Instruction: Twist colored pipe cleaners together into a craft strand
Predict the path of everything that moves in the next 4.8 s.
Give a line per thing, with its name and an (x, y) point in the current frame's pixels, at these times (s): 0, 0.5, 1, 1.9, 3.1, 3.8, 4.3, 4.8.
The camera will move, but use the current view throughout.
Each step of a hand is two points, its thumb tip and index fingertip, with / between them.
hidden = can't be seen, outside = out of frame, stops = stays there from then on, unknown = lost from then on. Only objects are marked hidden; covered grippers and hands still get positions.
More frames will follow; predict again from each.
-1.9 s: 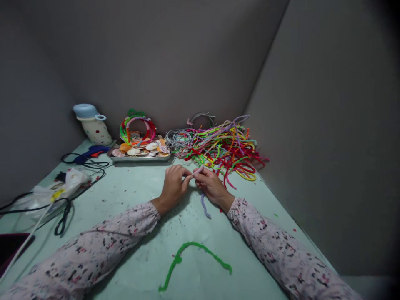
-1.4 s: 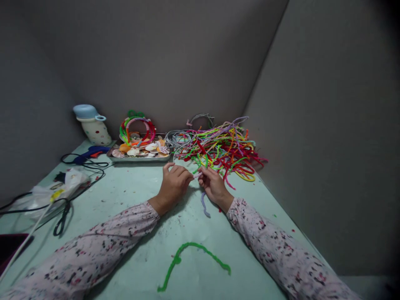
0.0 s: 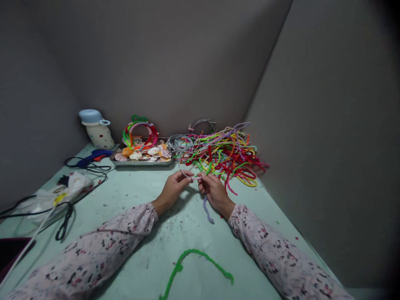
thin metal headband partly wrapped in pink: (187, 177) (187, 176) (189, 179) (192, 193) (190, 197) stops
left hand: (193, 179)/(193, 176) (194, 178)/(195, 178) (196, 182)/(196, 180) (182, 169)/(185, 170) (178, 170)/(181, 169) (181, 175)/(181, 168) (178, 176)/(181, 170) (181, 177)/(183, 172)
right hand: (202, 174)/(199, 175) (203, 175)/(200, 176) (208, 171)/(201, 174) (209, 170)/(202, 173) (207, 171)/(199, 175) (203, 175)/(201, 178) (209, 170)/(208, 175) (213, 154)/(210, 153)

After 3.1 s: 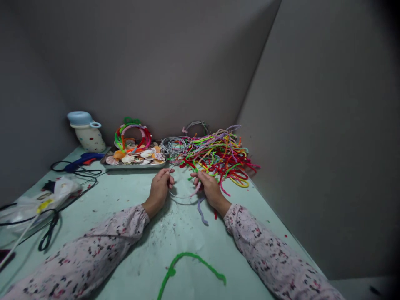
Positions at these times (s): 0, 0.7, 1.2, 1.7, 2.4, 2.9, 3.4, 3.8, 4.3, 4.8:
pale blue pipe cleaner: hidden hidden hidden (203, 155) (202, 149) (198, 158) (197, 155) (181, 146) (186, 145) (212, 157)
left hand: (171, 172)/(174, 171) (174, 177)/(174, 170) (171, 178)/(173, 172) (174, 179)/(176, 174) (179, 176)/(181, 174) (182, 173)/(182, 173) (173, 171)/(172, 173) (161, 160)/(160, 162) (164, 155)/(163, 154) (189, 178)/(188, 179)
right hand: (199, 172)/(192, 176) (196, 176)/(194, 179) (202, 171)/(200, 176) (205, 156)/(203, 154) (194, 161)/(188, 155) (187, 179)/(176, 171) (215, 154)/(213, 146) (223, 151)/(222, 147) (217, 153)/(212, 153) (215, 151)/(206, 154)

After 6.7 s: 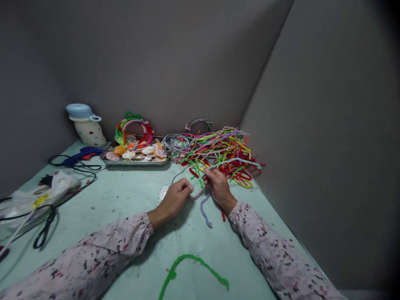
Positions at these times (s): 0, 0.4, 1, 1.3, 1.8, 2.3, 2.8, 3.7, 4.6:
pale blue pipe cleaner: (224, 163) (219, 170) (221, 167) (221, 166) (220, 170) (220, 168) (220, 169) (220, 163) (215, 165)
right hand: (206, 170)/(205, 175) (198, 176)/(197, 181) (196, 179)/(198, 184) (197, 179)/(199, 183) (195, 182)/(197, 185) (198, 175)/(200, 182) (200, 173)/(202, 179) (206, 169)/(208, 175) (206, 169)/(207, 175)

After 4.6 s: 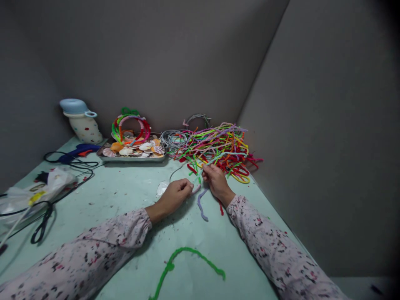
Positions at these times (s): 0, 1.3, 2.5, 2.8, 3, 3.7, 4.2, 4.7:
pale blue pipe cleaner: (212, 162) (212, 163) (226, 169) (223, 169) (218, 163) (215, 161) (210, 161) (208, 162)
left hand: (193, 185)/(190, 194) (191, 183)/(192, 189) (190, 183)/(190, 181) (186, 181)/(187, 183) (186, 181)/(186, 184) (193, 184)/(192, 181) (190, 182)/(189, 187) (194, 183)/(193, 187)
right hand: (204, 165)/(205, 171) (192, 179)/(192, 179) (194, 174)/(195, 182) (195, 172)/(194, 180) (200, 167)/(199, 173) (198, 169)/(199, 175) (199, 168)/(201, 173) (201, 167)/(203, 172)

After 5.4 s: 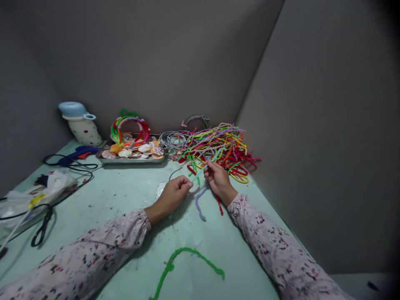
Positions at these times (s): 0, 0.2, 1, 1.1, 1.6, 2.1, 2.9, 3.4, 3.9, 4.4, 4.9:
right hand: (208, 160)/(205, 164) (209, 159)/(208, 162) (226, 151)/(227, 156) (226, 151)/(227, 155) (228, 152)/(226, 153) (228, 152)/(229, 154) (231, 147)/(230, 153) (228, 150)/(226, 149) (231, 150)/(231, 151) (228, 149)/(224, 150) (232, 149)/(232, 152)

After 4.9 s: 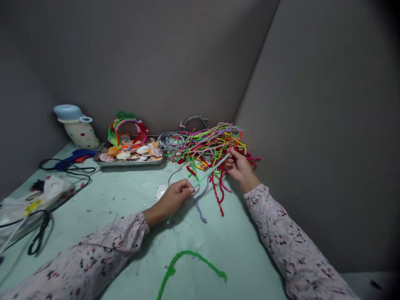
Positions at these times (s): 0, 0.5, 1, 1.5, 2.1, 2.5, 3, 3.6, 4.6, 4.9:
left hand: (195, 189)/(192, 194) (195, 188)/(191, 194) (196, 190)/(195, 193) (193, 187)/(195, 190) (201, 202)/(200, 202) (202, 203)/(202, 199) (201, 203)/(203, 198) (204, 211)/(206, 204) (196, 194)/(191, 203) (193, 190)/(194, 198)
right hand: (230, 148)/(231, 151) (226, 150)/(223, 151) (231, 150)/(230, 151) (242, 148)/(242, 149) (242, 147)/(243, 149) (239, 148)/(240, 148) (238, 149)/(239, 149) (237, 146)/(239, 148) (245, 149)/(244, 148) (244, 151)/(243, 151)

